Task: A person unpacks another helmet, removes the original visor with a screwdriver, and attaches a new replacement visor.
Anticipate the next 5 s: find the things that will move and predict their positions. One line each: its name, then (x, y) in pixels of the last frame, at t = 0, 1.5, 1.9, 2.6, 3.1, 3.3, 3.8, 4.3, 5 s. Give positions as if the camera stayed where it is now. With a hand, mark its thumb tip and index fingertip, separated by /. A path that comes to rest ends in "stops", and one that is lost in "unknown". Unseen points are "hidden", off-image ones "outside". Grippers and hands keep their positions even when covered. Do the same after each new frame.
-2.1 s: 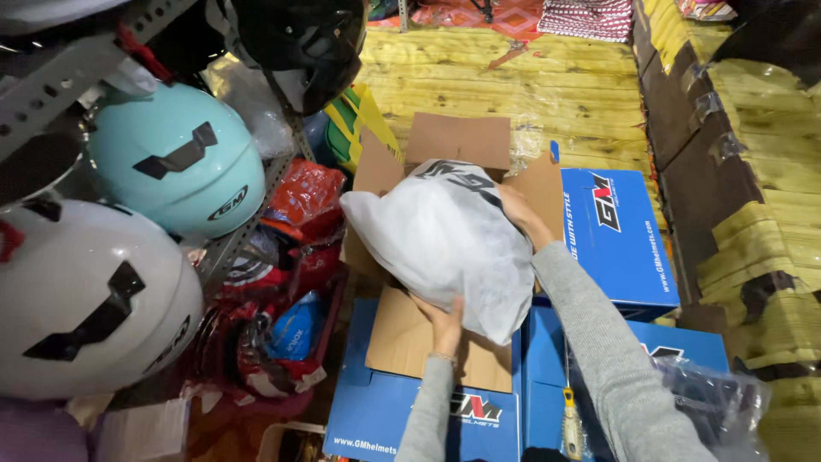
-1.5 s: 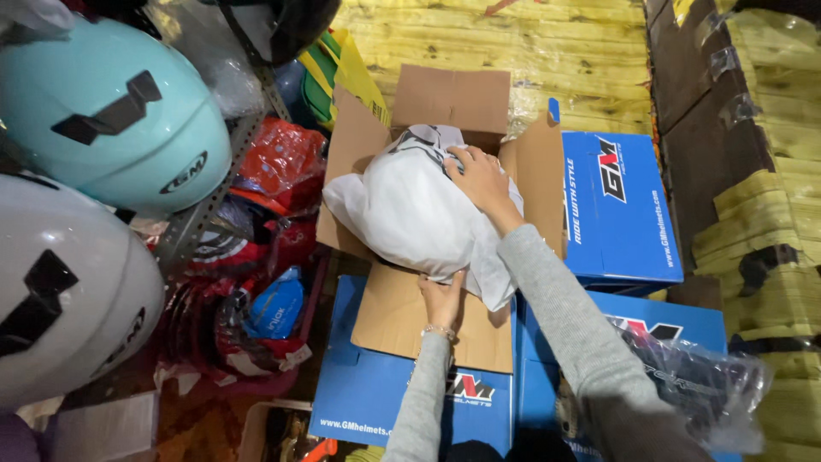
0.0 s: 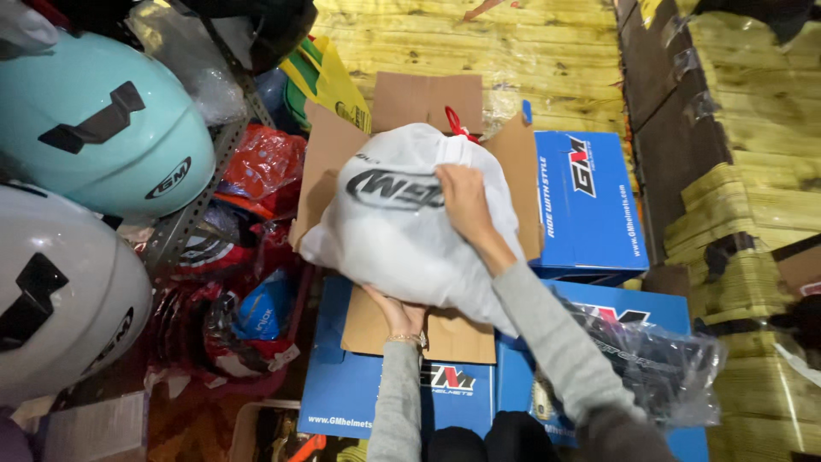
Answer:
helmet wrapped in white bag: (410, 221) (644, 185) (638, 180) (635, 248) stops
white bag with red drawstring: hidden (472, 222) (472, 222) (472, 222) (470, 273) (478, 279) (490, 324) (452, 309) (436, 403)
left hand: (384, 258)/(404, 257) (613, 269)/(565, 202) (618, 261)/(567, 197) (522, 404)/(482, 347) outside/(513, 437) outside/(524, 451) outside/(523, 455) (484, 443)/(494, 444) (367, 423)/(406, 400)
right hand: (429, 161)/(421, 166) (768, 242)/(764, 227) (728, 180)/(731, 168) (551, 257)/(542, 255) (510, 238)/(502, 258) (498, 249)/(501, 251) (518, 340)/(509, 310) (551, 376)/(534, 310) outside/(456, 460)

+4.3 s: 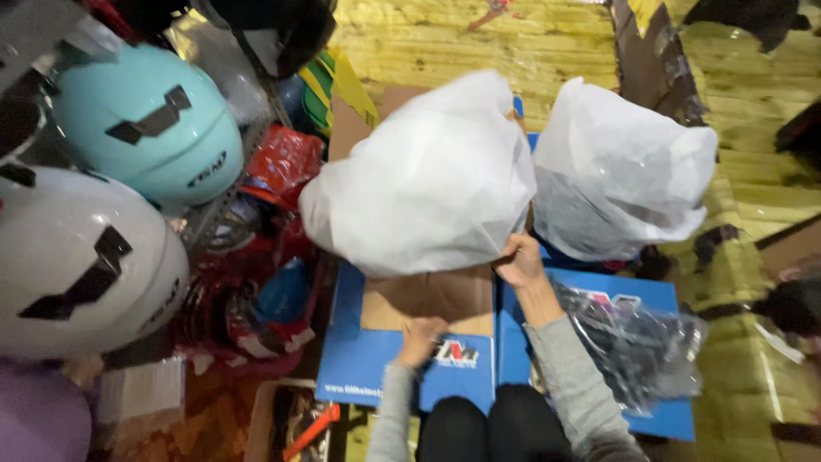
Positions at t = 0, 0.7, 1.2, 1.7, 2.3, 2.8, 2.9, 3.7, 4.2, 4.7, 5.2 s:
white bag with red drawstring: (423, 184) (415, 259) (414, 261) (414, 271) (409, 271) (416, 267) (413, 266) (414, 256) (423, 247) (391, 266) (378, 267)
glossy black helmet: hidden hidden hidden hidden (396, 268) (411, 260) (408, 262) (427, 249) (437, 249) (445, 249) (438, 254)
left hand: (458, 320)/(465, 322) (362, 304)/(394, 294) (417, 260)/(398, 247) (402, 249)/(392, 236) (309, 290)/(307, 272) (357, 328)/(338, 289) (328, 333)/(307, 307) (332, 260)/(354, 250) (365, 223)/(352, 224) (341, 281)/(324, 284) (361, 239)/(363, 220)
right hand: (505, 253)/(493, 208) (447, 327)/(433, 316) (444, 307)/(419, 276) (450, 269)/(420, 262) (470, 253)/(457, 250) (356, 317)/(363, 313) (355, 327)/(365, 315) (404, 275)/(407, 245) (464, 260)/(453, 253) (491, 250)/(478, 255) (492, 244)/(486, 254)

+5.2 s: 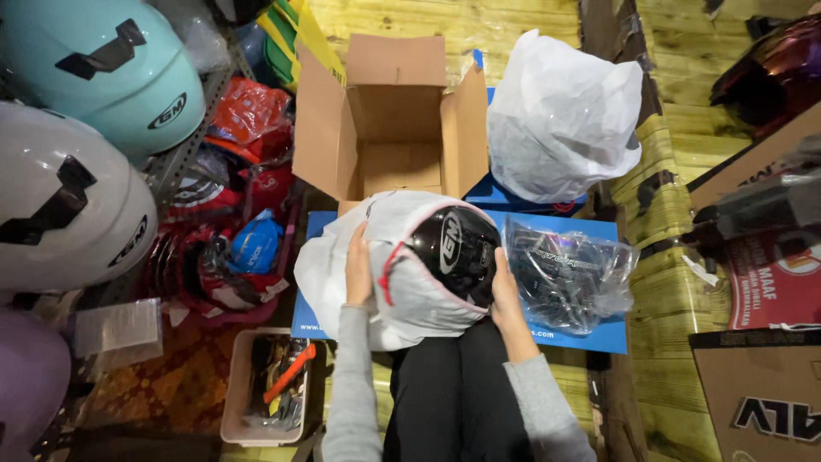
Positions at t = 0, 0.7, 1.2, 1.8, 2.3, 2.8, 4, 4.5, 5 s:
white bag with red drawstring: (382, 272) (352, 295) (342, 309) (310, 322) stops
glossy black helmet: (443, 259) (431, 244) (438, 232) (438, 275) (418, 250) (410, 265) (418, 306) (409, 384) (409, 384)
tinted visor with printed film: (567, 276) (567, 276) (567, 276) (567, 276) (567, 276) (567, 276) (559, 277) (477, 266) (426, 277)
clear plastic bag: (571, 276) (571, 276) (571, 276) (571, 276) (571, 276) (571, 276) (563, 277) (477, 266) (426, 278)
left hand: (366, 242)/(367, 223) (368, 249)/(368, 237) (355, 278)/(351, 277) (328, 233)/(364, 231) (320, 246)/(338, 240) (385, 239)/(366, 217) (444, 296)/(406, 260) (387, 303)/(400, 252) (348, 285)/(372, 274)
right hand: (499, 251)/(492, 261) (518, 242)/(484, 235) (493, 261)/(465, 241) (541, 252)/(498, 236) (455, 295)/(441, 270) (475, 303)/(432, 290) (561, 248)/(565, 239) (517, 210)/(509, 207) (535, 204)/(539, 192)

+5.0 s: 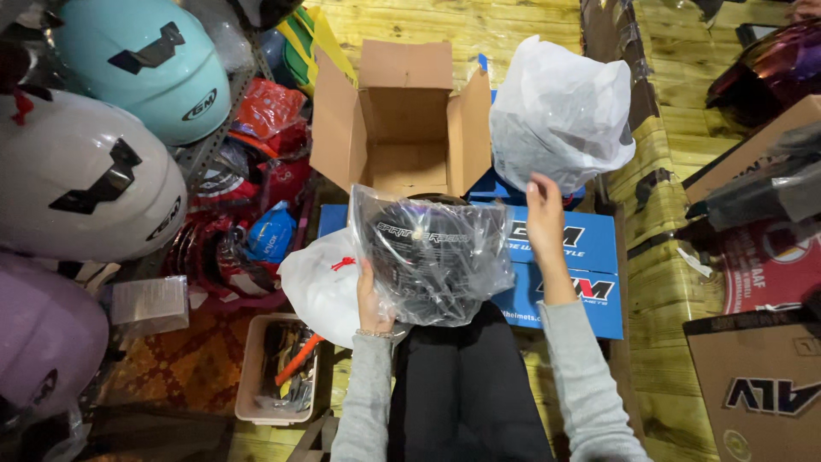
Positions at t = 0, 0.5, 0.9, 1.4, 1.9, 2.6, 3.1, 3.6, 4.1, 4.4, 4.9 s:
tinted visor with printed film: (431, 257) (420, 255) (419, 256) (429, 257) (439, 276) (421, 249) (417, 248) (406, 221) (401, 218) (381, 186) (388, 242)
clear plastic bag: (431, 257) (423, 256) (422, 257) (432, 258) (439, 286) (414, 262) (408, 254) (407, 251) (401, 250) (381, 222) (392, 251)
left hand: (360, 262)/(381, 253) (349, 261)/(365, 252) (348, 260)/(359, 250) (387, 248)/(362, 239) (412, 230)/(416, 209) (422, 224)/(405, 237) (433, 229)/(411, 245) (332, 199)/(339, 230) (326, 190)/(339, 215) (296, 182)/(318, 208) (401, 200)/(383, 216)
right hand: (531, 187)/(535, 177) (492, 212)/(489, 213) (483, 205)/(484, 206) (469, 210)/(464, 219) (437, 232)/(445, 233) (469, 183)/(473, 181) (440, 200)/(439, 201) (479, 216)/(478, 209) (472, 188)/(469, 186) (459, 246)/(453, 248) (439, 218)/(440, 212)

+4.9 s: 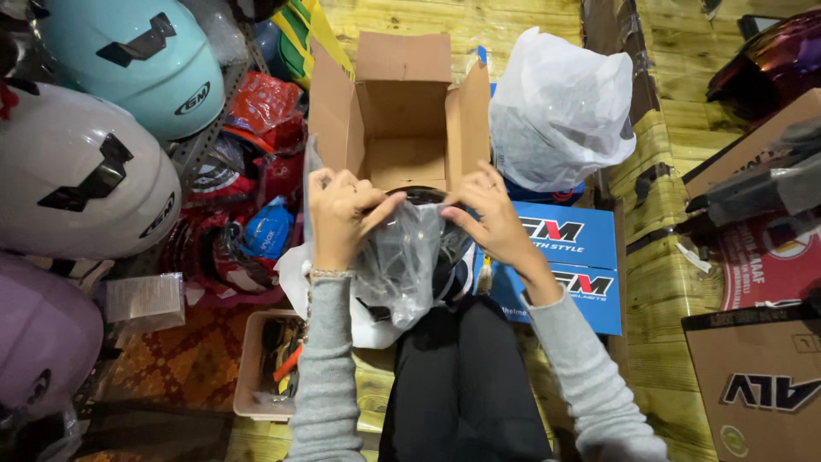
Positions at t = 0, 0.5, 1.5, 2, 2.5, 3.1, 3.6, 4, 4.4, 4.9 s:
glossy black helmet: (416, 254) (416, 254) (416, 254) (416, 254) (416, 254) (416, 254) (416, 254) (416, 254) (416, 254) (401, 243)
tinted visor with printed film: (391, 244) (402, 231) (456, 233) (470, 248) (485, 251) (517, 219) (563, 140) (556, 166) (551, 202) (513, 236)
clear plastic bag: (395, 254) (372, 232) (426, 185) (423, 212) (399, 233) (342, 196) (581, 263) (586, 280) (571, 272) (571, 272)
left hand: (403, 199)/(385, 215) (427, 216)/(420, 215) (365, 227)/(362, 213) (444, 210)/(443, 183) (364, 206)/(360, 180) (319, 215)/(300, 193) (572, 264)/(547, 251) (599, 302)/(584, 275) (538, 349)/(546, 299) (398, 244)/(360, 227)
right hand: (442, 217)/(443, 211) (457, 212)/(460, 222) (539, 196)/(532, 222) (523, 203)/(531, 232) (549, 201)/(547, 225) (592, 180)/(565, 193) (654, 192)/(646, 200) (631, 202)/(624, 208) (607, 212)/(606, 215) (576, 217)/(574, 238)

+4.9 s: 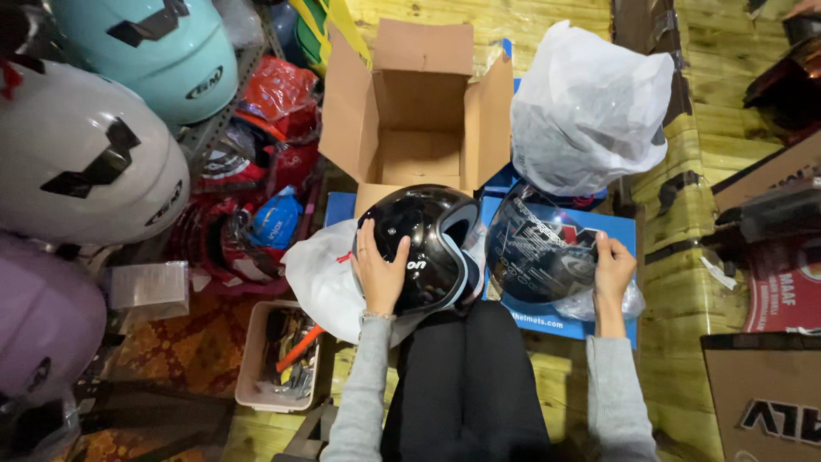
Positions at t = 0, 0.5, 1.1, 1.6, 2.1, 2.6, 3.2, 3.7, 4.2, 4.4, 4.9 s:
glossy black helmet: (418, 248) (434, 250) (433, 247) (431, 245) (433, 249) (427, 253) stops
yellow-handled screwdriver: (494, 285) hidden hidden hidden (580, 197) (464, 189) (436, 208) (436, 209) (435, 209) (436, 189) (441, 203)
left hand: (411, 241)/(373, 221) (451, 248)/(409, 223) (453, 247)/(411, 224) (447, 242)/(406, 217) (456, 250)/(416, 219) (465, 258)/(424, 221) (468, 260)/(427, 222) (467, 260)/(427, 223) (468, 261)/(425, 224) (468, 265)/(436, 223) (446, 246)/(445, 235)
right hand: (600, 223)/(596, 244) (595, 217)/(593, 234) (500, 290)/(496, 290) (493, 293)/(484, 286) (591, 208)/(629, 171) (467, 205)/(474, 164) (432, 225)/(415, 192) (441, 242)/(443, 246) (449, 232)/(433, 231) (423, 256)/(429, 198) (420, 220)/(454, 185)

